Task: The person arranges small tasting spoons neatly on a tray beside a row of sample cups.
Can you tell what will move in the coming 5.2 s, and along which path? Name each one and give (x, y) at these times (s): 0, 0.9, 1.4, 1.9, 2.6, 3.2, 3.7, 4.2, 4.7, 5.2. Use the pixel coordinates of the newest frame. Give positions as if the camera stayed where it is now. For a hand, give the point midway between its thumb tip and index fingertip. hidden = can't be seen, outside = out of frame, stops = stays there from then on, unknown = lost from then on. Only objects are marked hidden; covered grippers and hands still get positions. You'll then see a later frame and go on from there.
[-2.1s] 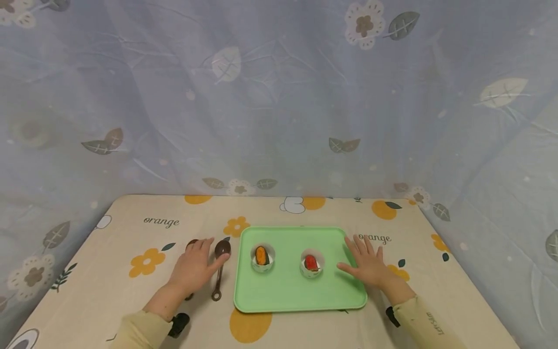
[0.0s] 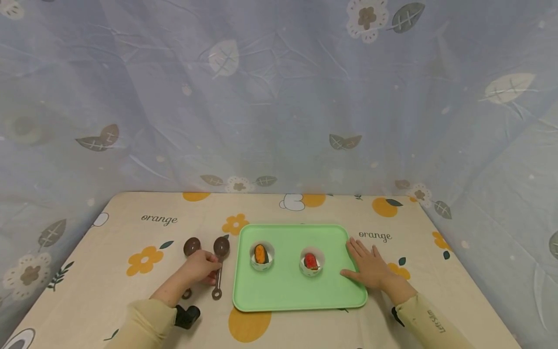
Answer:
brown plastic spoon: (220, 266) (220, 258) (227, 254) (238, 250) (254, 249) (268, 250) (278, 253) (285, 259) (288, 266) (290, 271)
left hand: (213, 262) (214, 255) (221, 250) (232, 246) (248, 245) (261, 247) (271, 252) (277, 258) (280, 265) (281, 270)

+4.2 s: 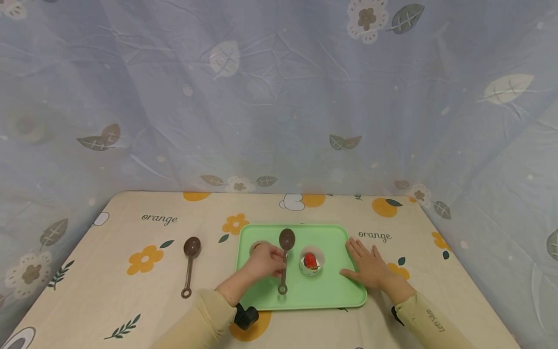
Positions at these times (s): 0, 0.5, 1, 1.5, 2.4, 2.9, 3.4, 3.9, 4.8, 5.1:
brown plastic spoon: (285, 259) (288, 265) (290, 271) (288, 273) (282, 274) stops
left hand: (277, 258) (280, 264) (281, 269) (279, 268) (275, 262) (252, 242) (228, 241) (210, 240) (187, 244) (182, 246)

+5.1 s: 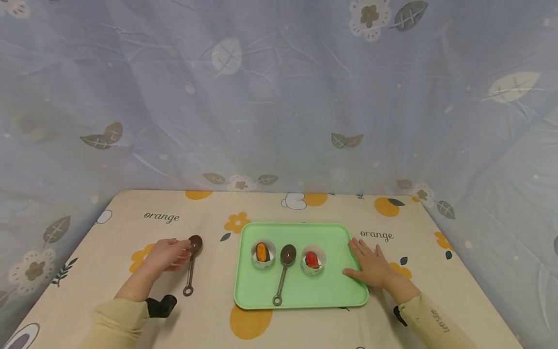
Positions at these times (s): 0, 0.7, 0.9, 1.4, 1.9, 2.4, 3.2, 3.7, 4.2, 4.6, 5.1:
brown plastic spoon: (192, 264) (192, 264) (192, 264) (192, 264) (191, 264) (191, 262) (201, 255) (205, 254) (210, 252) (217, 250) (225, 245)
left hand: (183, 244) (181, 255) (183, 255) (186, 259) (185, 259) (186, 257) (196, 249) (201, 248) (206, 246) (212, 245) (220, 240)

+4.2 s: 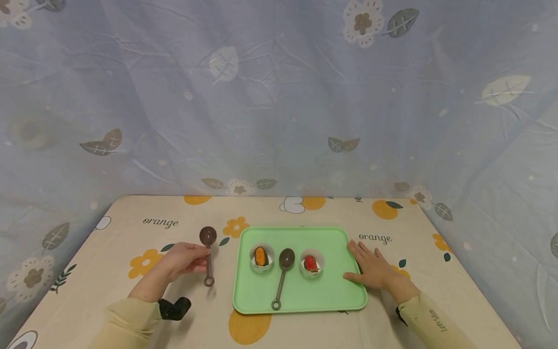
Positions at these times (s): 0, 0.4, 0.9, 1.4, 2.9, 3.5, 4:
brown plastic spoon: (208, 256) (215, 254) (223, 249) (235, 246) (276, 243) (300, 245) (315, 244)
left hand: (204, 250) (211, 249) (219, 244) (230, 239) (268, 238) (292, 240) (306, 239)

